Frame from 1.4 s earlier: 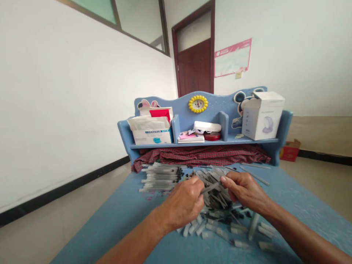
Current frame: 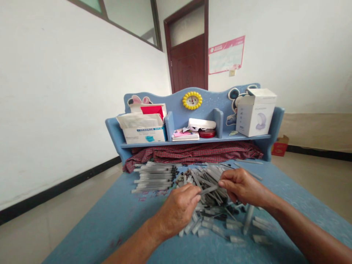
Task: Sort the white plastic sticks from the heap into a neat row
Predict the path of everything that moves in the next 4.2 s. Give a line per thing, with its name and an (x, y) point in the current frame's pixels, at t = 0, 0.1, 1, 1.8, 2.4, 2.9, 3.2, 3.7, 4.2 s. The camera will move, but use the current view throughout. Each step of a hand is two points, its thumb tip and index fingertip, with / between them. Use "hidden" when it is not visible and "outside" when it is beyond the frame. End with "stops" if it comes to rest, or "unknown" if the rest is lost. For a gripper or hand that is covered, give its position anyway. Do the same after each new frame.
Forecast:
translucent white plastic stick: (210, 189) (209, 189) (212, 192) (211, 195) (213, 197) (206, 188) (185, 174) (197, 181) (209, 199)
left hand: (198, 196)/(203, 197) (199, 196)/(203, 198) (200, 199)/(205, 204) (200, 202)/(203, 209) (202, 203)/(206, 210) (195, 195)/(199, 199) (181, 180)/(182, 184) (190, 188)/(193, 192) (203, 203)/(206, 209)
right hand: (217, 184)/(225, 190) (216, 185)/(219, 187) (222, 191)/(222, 187) (229, 193)/(226, 194) (220, 192)/(232, 200) (226, 179)/(233, 185) (235, 159)/(239, 166) (223, 182)/(231, 187) (213, 199)/(215, 198)

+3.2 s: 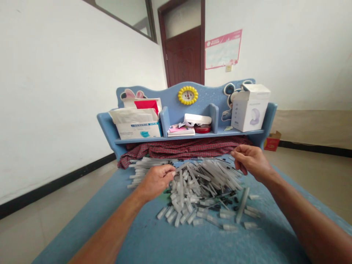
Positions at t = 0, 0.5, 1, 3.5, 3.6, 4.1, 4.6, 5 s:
translucent white plastic stick: (180, 169) (192, 176) (203, 191) hidden hidden (143, 185) hidden hidden
translucent white plastic stick: hidden hidden hidden hidden (242, 182) (207, 166) (207, 167) (199, 182)
left hand: (176, 175)/(177, 179) (185, 182)/(188, 186) (197, 196)/(201, 202) (245, 230)/(235, 226) (224, 226)/(217, 225) (145, 186)/(148, 189) (150, 190)/(152, 192) (189, 192)/(189, 194)
right hand: (228, 153)/(233, 160) (217, 175)/(224, 180) (207, 192)/(209, 190) unknown

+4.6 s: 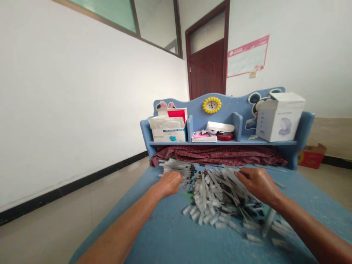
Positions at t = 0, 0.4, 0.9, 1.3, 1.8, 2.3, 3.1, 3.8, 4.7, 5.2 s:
translucent white plastic stick: (230, 171) (222, 183) (225, 185) (225, 184) (225, 184) (224, 185) (224, 186) (227, 191) (220, 183) (207, 175)
left hand: (177, 185)/(178, 187) (212, 191)/(213, 192) (219, 190)/(217, 191) (217, 189)/(217, 192) (217, 189)/(216, 192) (218, 190)/(217, 193) (218, 191)/(217, 195) (221, 193)/(216, 205) (214, 186)/(210, 197) (204, 177)/(201, 185)
right hand: (235, 173)/(244, 183) (228, 180)/(242, 195) (231, 183)/(240, 197) (231, 184)/(235, 193) (229, 187)/(232, 187) (228, 183)/(238, 195) (228, 186)/(236, 193) (231, 188)/(240, 197) (246, 172)/(249, 169) (247, 172)/(245, 173)

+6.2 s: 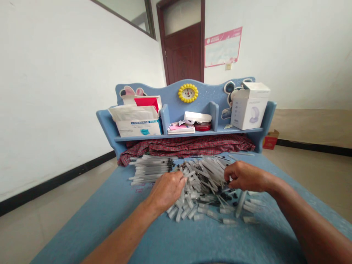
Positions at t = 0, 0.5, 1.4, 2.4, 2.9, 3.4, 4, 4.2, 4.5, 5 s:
translucent white plastic stick: (189, 175) (197, 180) (207, 176) hidden hidden hidden (154, 182) (150, 179) hidden hidden
translucent white plastic stick: hidden hidden hidden hidden (324, 241) (274, 203) (220, 163) (219, 162) (215, 162) (206, 174)
left hand: (185, 179)/(181, 187) (192, 184)/(189, 191) (194, 184)/(192, 189) unknown
right hand: (233, 185)/(227, 185) (217, 181)/(220, 184) (217, 177)/(218, 179) unknown

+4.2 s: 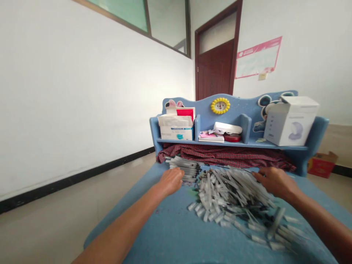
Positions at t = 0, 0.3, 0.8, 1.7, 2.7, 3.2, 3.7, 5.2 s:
translucent white plastic stick: (249, 172) (244, 171) (235, 179) (234, 186) (233, 187) (234, 187) (234, 188) (217, 174)
left hand: (180, 181)/(181, 181) (183, 183)/(184, 184) (216, 193)/(216, 192) (224, 192)/(229, 190) (225, 192)/(229, 191) (226, 193)/(229, 194) (226, 194)/(229, 195) (212, 178)/(213, 180)
right hand: (252, 173)/(259, 183) (250, 171)/(256, 182) (242, 182)/(249, 195) (239, 185)/(239, 188) (237, 183)/(247, 194) (238, 184)/(245, 191) (242, 187)/(243, 184) (244, 179)/(244, 182)

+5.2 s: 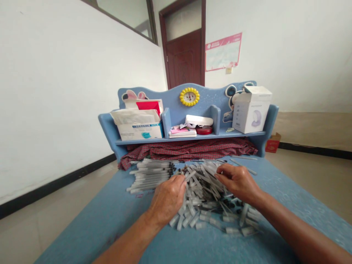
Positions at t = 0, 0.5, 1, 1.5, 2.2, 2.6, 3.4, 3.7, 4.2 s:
translucent white plastic stick: (190, 176) (193, 178) (195, 181) (202, 188) (208, 193) (208, 193) (207, 181) (209, 191) (216, 215)
left hand: (184, 182)/(186, 184) (187, 185)/(189, 186) (189, 187)/(191, 187) (196, 195)/(198, 193) (200, 201)/(202, 201) (200, 199)/(202, 199) (194, 190)/(197, 190) (199, 196)/(201, 196) (202, 240)/(192, 245)
right hand: (217, 176)/(218, 178) (216, 178)/(217, 182) (232, 197)/(229, 199) (220, 189)/(223, 192) (215, 189)/(221, 195) (216, 192)/(218, 192) (220, 175)/(222, 178) (218, 195)/(222, 197) (240, 231)/(257, 240)

